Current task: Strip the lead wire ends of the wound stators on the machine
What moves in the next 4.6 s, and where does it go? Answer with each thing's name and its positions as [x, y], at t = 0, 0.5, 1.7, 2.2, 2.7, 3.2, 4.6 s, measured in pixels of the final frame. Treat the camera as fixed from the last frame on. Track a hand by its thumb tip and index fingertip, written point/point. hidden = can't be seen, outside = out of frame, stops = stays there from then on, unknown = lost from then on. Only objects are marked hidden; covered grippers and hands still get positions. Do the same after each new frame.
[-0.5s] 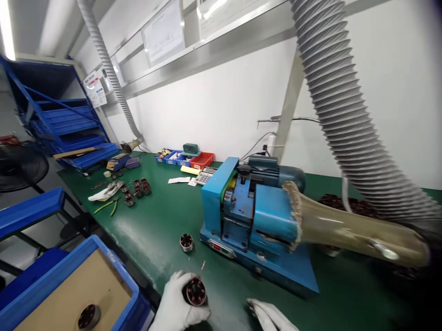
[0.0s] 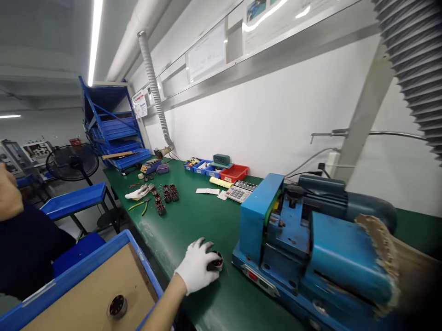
copper-wound stator: [215, 262] outside outside outside [346, 329] [350, 330] outside
left hand: [214, 268]/[215, 255] outside outside outside outside/[332, 304] outside/[339, 305] outside

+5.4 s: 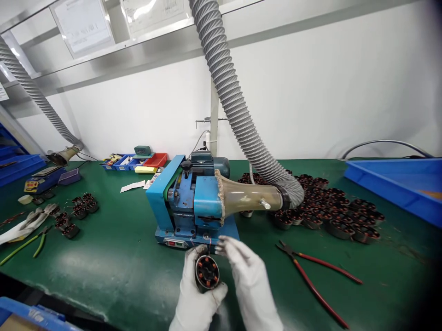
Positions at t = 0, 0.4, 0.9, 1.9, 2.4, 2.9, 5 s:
copper-wound stator: [207, 272] [208, 235] [212, 257] [223, 300] [210, 245] [210, 234] hidden
left hand: [216, 278]/[203, 250] [215, 239]/[208, 225] [219, 257]/[211, 239] [231, 315]/[224, 275] [215, 251]/[208, 231] unknown
right hand: [225, 241]/[222, 235] [210, 228]/[206, 225] [214, 245]/[209, 240] [233, 257]/[229, 253] [210, 237]/[206, 233] [212, 226]/[207, 224] [250, 227]/[253, 216]

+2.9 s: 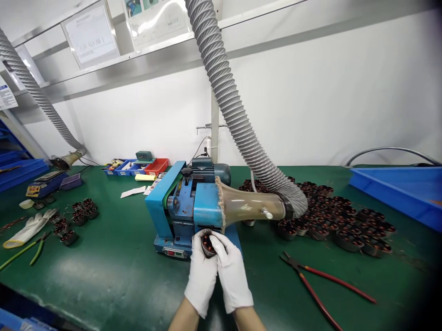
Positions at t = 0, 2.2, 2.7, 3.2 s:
copper-wound stator: [249, 222] [249, 222] [263, 262] [204, 321]
right hand: [212, 237]/[207, 234] [252, 237]/[255, 226] [261, 265]/[259, 267] [212, 296]/[203, 283]

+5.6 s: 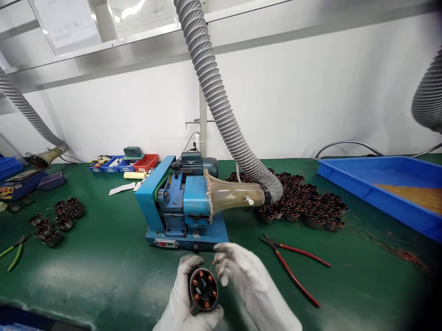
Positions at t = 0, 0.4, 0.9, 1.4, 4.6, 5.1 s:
copper-wound stator: [203, 290] [204, 285] [200, 246] [203, 230] [93, 252] hidden
copper-wound stator: hidden hidden hidden hidden [270, 216] [229, 270]
left hand: [210, 306]/[201, 262] [215, 293]/[203, 260] [202, 245]/[196, 233] [206, 231]/[199, 220] unknown
right hand: [228, 248]/[218, 249] [234, 248]/[229, 245] [195, 237]/[194, 233] [202, 224]/[198, 222] [273, 228]/[276, 215] [231, 296]/[230, 286]

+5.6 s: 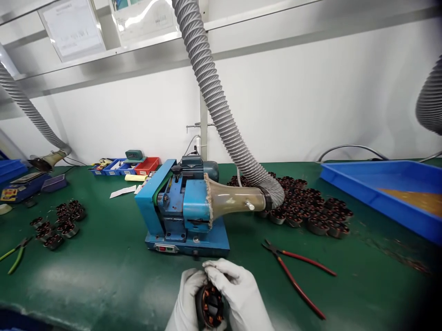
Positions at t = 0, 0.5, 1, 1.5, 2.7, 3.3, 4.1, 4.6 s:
copper-wound stator: [211, 306] [204, 253] [202, 234] [201, 274] [202, 278] [199, 237] [200, 287] [200, 264]
left hand: [213, 314]/[209, 276] [207, 259]/[198, 242] [203, 234]/[198, 225] [211, 294]/[199, 250] [208, 281]/[199, 255] [205, 236]/[199, 225] [210, 296]/[200, 262] [209, 271]/[196, 247]
right hand: [201, 266]/[202, 269] [198, 251]/[199, 243] [197, 226]/[197, 224] [210, 262]/[205, 253] [217, 249]/[214, 241] [203, 229]/[197, 228] [211, 256]/[205, 253] [207, 245]/[204, 240]

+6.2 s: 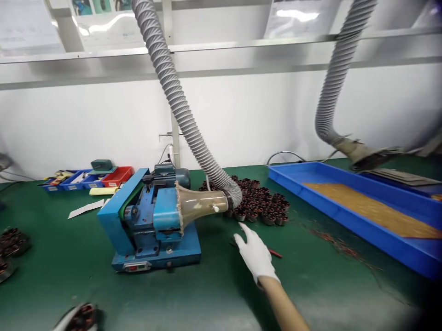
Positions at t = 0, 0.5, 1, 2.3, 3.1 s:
copper-wound stator: [239, 215] [245, 226] [178, 308] [171, 241] [155, 297]
right hand: [237, 233]/[239, 224] [241, 229]/[241, 229] [198, 282]/[187, 271] [168, 235]/[168, 233] [170, 306]/[166, 289]

